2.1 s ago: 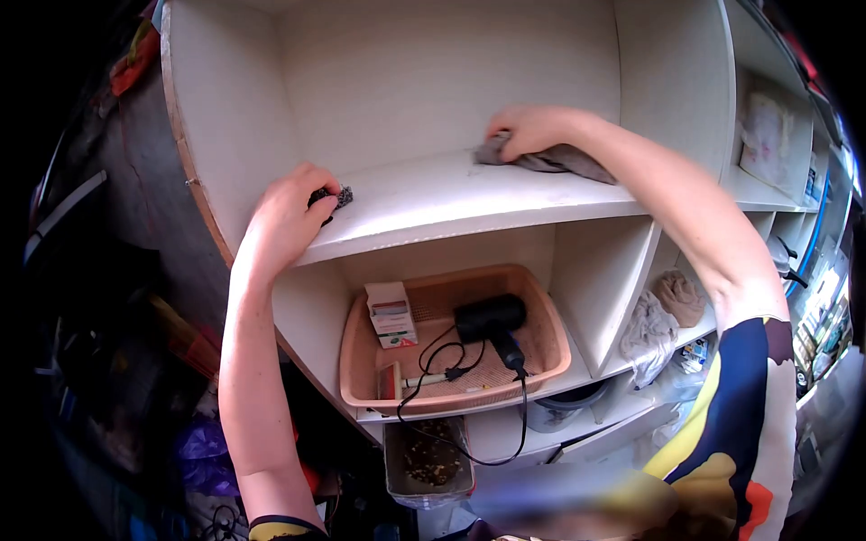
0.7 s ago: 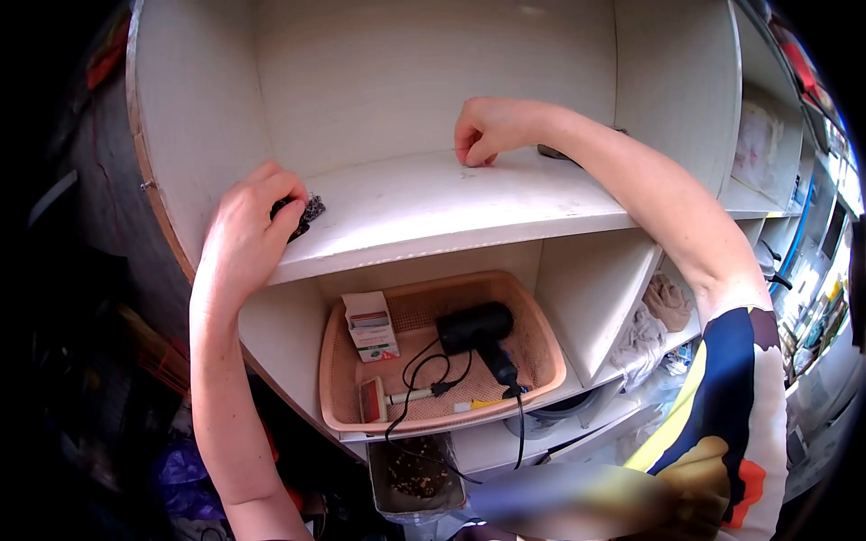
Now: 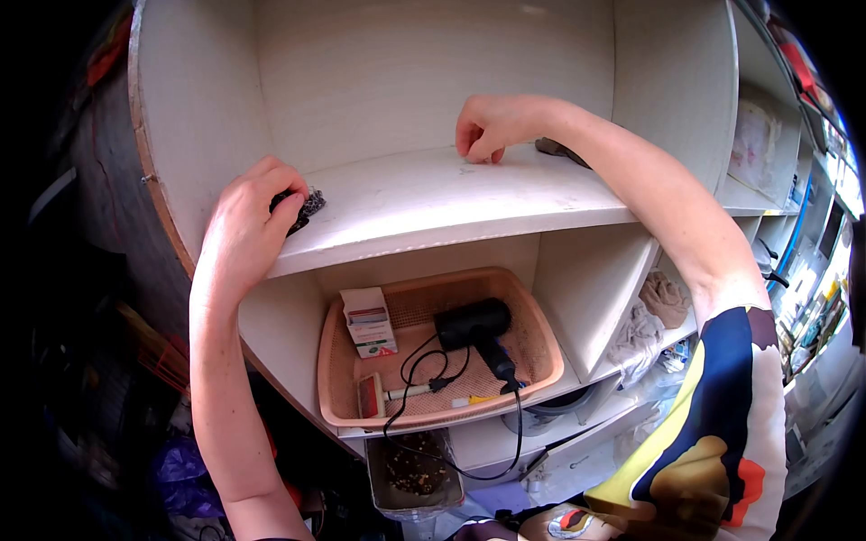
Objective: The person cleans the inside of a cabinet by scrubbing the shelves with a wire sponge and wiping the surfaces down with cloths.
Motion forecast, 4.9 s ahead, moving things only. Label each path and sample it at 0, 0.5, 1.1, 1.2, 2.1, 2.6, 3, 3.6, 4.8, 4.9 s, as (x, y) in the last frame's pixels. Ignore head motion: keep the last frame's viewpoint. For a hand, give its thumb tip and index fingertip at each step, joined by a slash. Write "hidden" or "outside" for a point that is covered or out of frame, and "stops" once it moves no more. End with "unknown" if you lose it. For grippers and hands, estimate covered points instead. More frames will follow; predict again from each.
right hand: (476, 156)/(479, 158) (475, 157)/(479, 155) (480, 150)/(485, 152) (481, 147)/(487, 150) (469, 165)/(473, 165) (471, 163)/(472, 164) (473, 168)/(474, 164) (556, 113)/(551, 120) (478, 164)/(480, 166) (476, 165)/(481, 166)

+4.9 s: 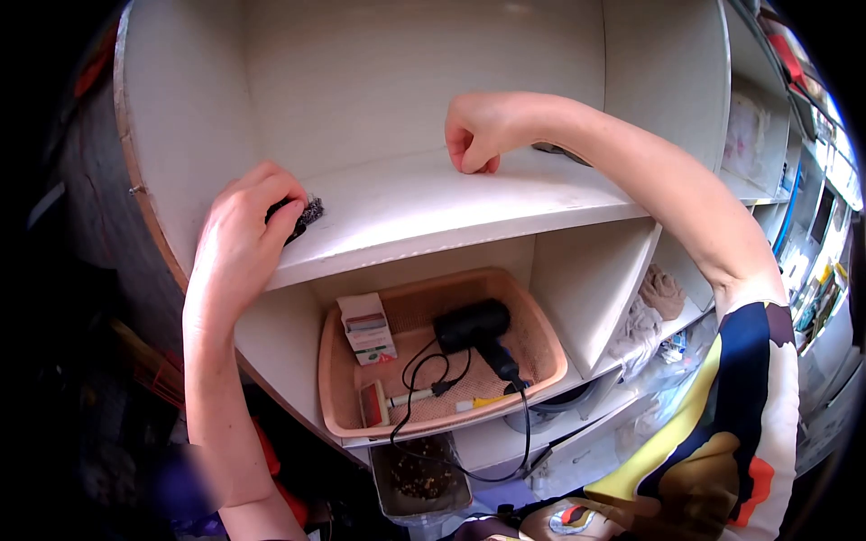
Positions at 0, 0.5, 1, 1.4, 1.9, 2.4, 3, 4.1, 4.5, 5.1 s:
grey-brown cloth: (563, 151) (563, 151) (563, 151) (563, 151) (590, 149) (498, 148) (519, 155) stops
right hand: (475, 165)/(479, 166) (478, 168)/(484, 169) (473, 167)/(482, 167) (471, 166)/(479, 165) (562, 127)/(568, 122) (453, 147)/(474, 133) (473, 119)/(476, 120) (448, 136)/(443, 134) (469, 131)/(464, 128) (470, 134)/(466, 134)

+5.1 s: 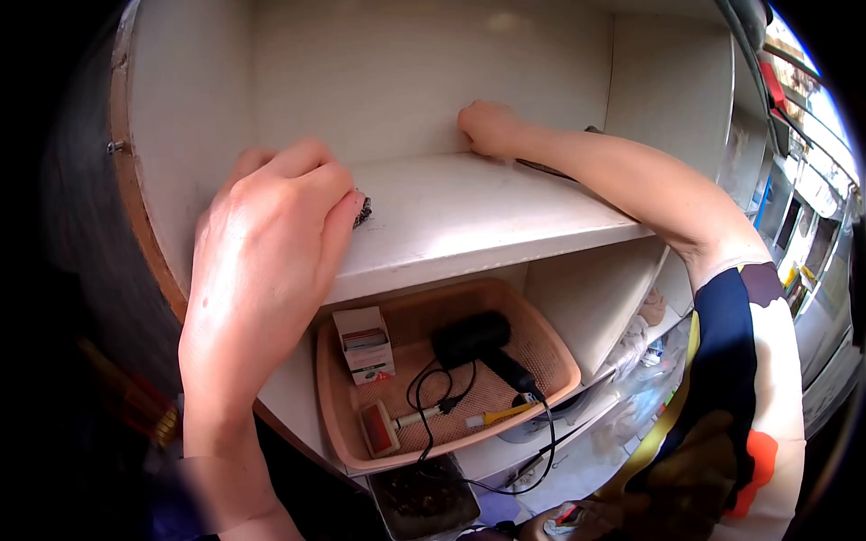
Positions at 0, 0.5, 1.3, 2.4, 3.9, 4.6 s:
steel wire sponge: (363, 211) (362, 210) (364, 209) (349, 201) (344, 217) (337, 216)
grey-brown cloth: (549, 168) (604, 170) (613, 161) (614, 174) (590, 63) (293, 56)
left hand: (338, 196)/(326, 202) (341, 194)/(331, 198) (342, 195)/(332, 200) (345, 195)/(329, 199) (352, 212)/(333, 207) (346, 216)/(323, 212)
right hand: (484, 142)/(479, 141) (557, 165)/(551, 150) (600, 149)/(585, 137) (597, 174)/(585, 158) (582, 47)/(579, 29) (283, 68)/(256, 57)

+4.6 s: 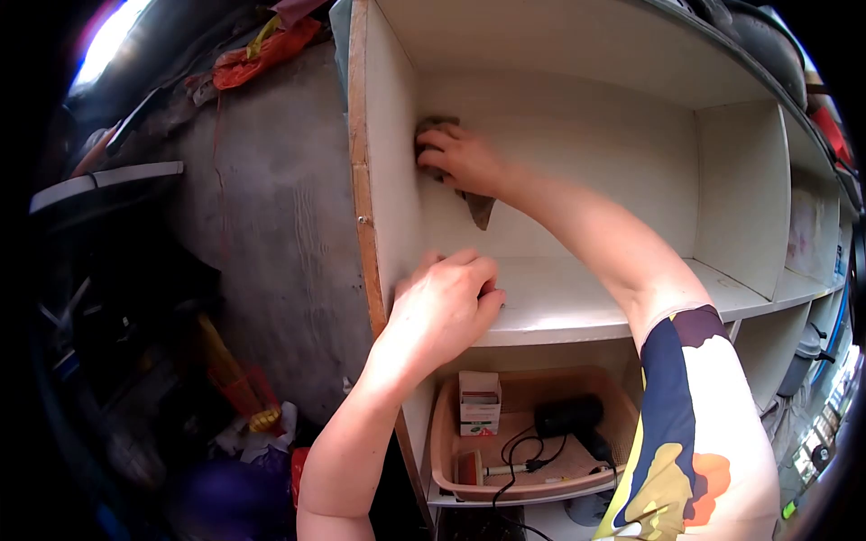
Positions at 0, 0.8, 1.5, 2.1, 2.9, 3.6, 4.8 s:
steel wire sponge: (491, 295) (486, 294) (481, 296) (479, 294) (476, 291) (719, 275) (713, 267)
grey-brown cloth: (453, 169) (663, 185) (528, 273) (711, 275) (745, 290) (751, 198) (752, 208)
left hand: (496, 297)/(481, 291) (491, 294)/(480, 288) (484, 287)/(475, 285) (483, 296)/(481, 284) (478, 291)/(481, 268) (714, 282)/(724, 271) (713, 275)/(718, 272)
right hand: (444, 175)/(424, 162) (656, 173)/(653, 145) (499, 273)/(487, 253) (699, 276)/(688, 259) (735, 278)/(721, 271) (746, 178)/(741, 160) (764, 172)/(756, 151)

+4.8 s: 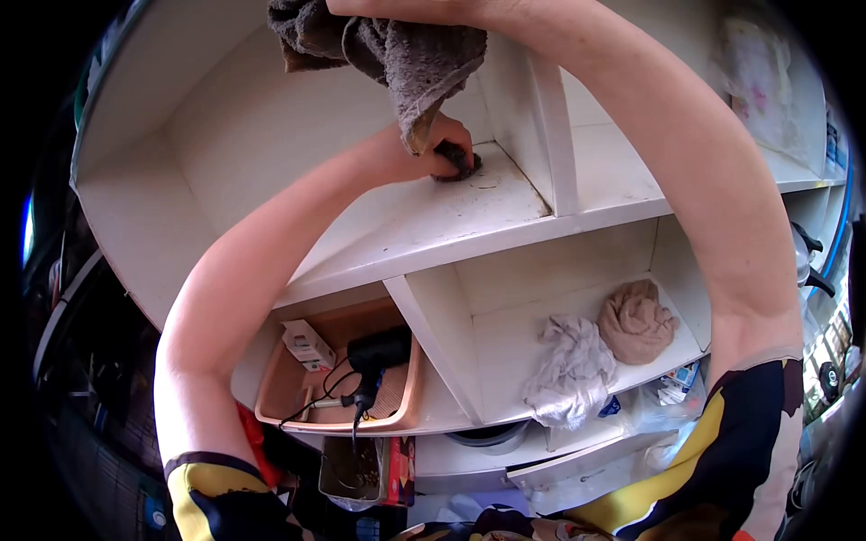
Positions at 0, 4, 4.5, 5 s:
steel wire sponge: (455, 161) (472, 142) (480, 158) (195, 218)
grey-brown cloth: (392, 51) (398, 79) (390, 70) (465, 113)
left hand: (457, 175)/(474, 166) (452, 149)/(486, 139) (450, 169)/(473, 161) (193, 239)/(191, 221)
right hand: outside outside outside (436, 87)/(423, 59)

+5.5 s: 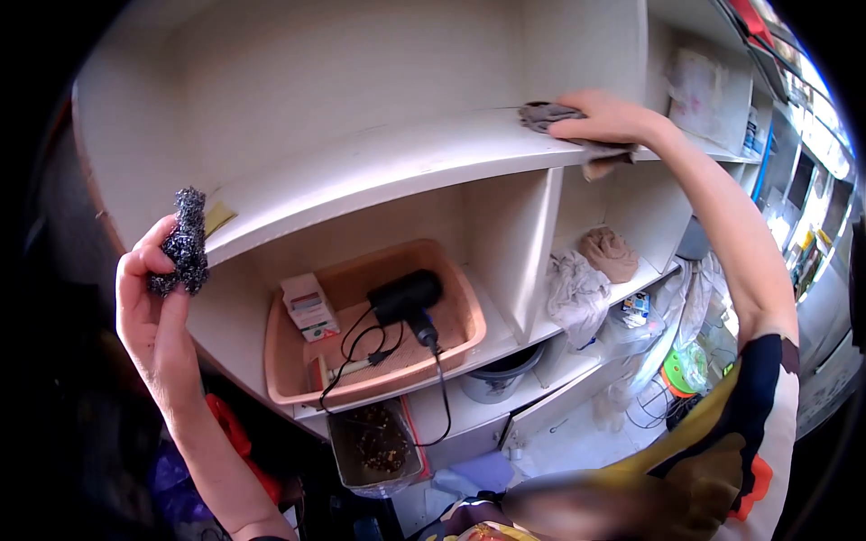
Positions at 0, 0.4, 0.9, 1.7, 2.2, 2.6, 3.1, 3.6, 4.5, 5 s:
steel wire sponge: (183, 246) (128, 348) (88, 261) (153, 218) (190, 238) (180, 284) (167, 354) (173, 372) (168, 406) (126, 391)
grey-brown cloth: (571, 130) (478, 138) (233, 191) (437, 128) (598, 137) (401, 180) (416, 175) (453, 146) (172, 226) (170, 261)
yellow cloth: (218, 216) (218, 216) (211, 222) (421, 121) (583, 126) (371, 159) (403, 162) (441, 140) (168, 240) (162, 276)
left hand: (175, 290)/(162, 266) (139, 384)/(118, 372) (96, 280)/(81, 238) (145, 251)/(134, 198) (188, 282)/(162, 231) (179, 330)/(151, 282) (181, 397)/(144, 355) (190, 410)/(158, 375) (185, 440)/(154, 408) (147, 417)/(114, 386)
right hand: (553, 134)/(557, 113) (465, 133)/(471, 121) (196, 201)/(213, 191) (414, 141)/(404, 129) (580, 139)/(566, 128) (363, 179)/(349, 163) (400, 174)/(377, 162) (432, 147)/(412, 136) (136, 227)/(137, 213) (136, 258)/(133, 237)

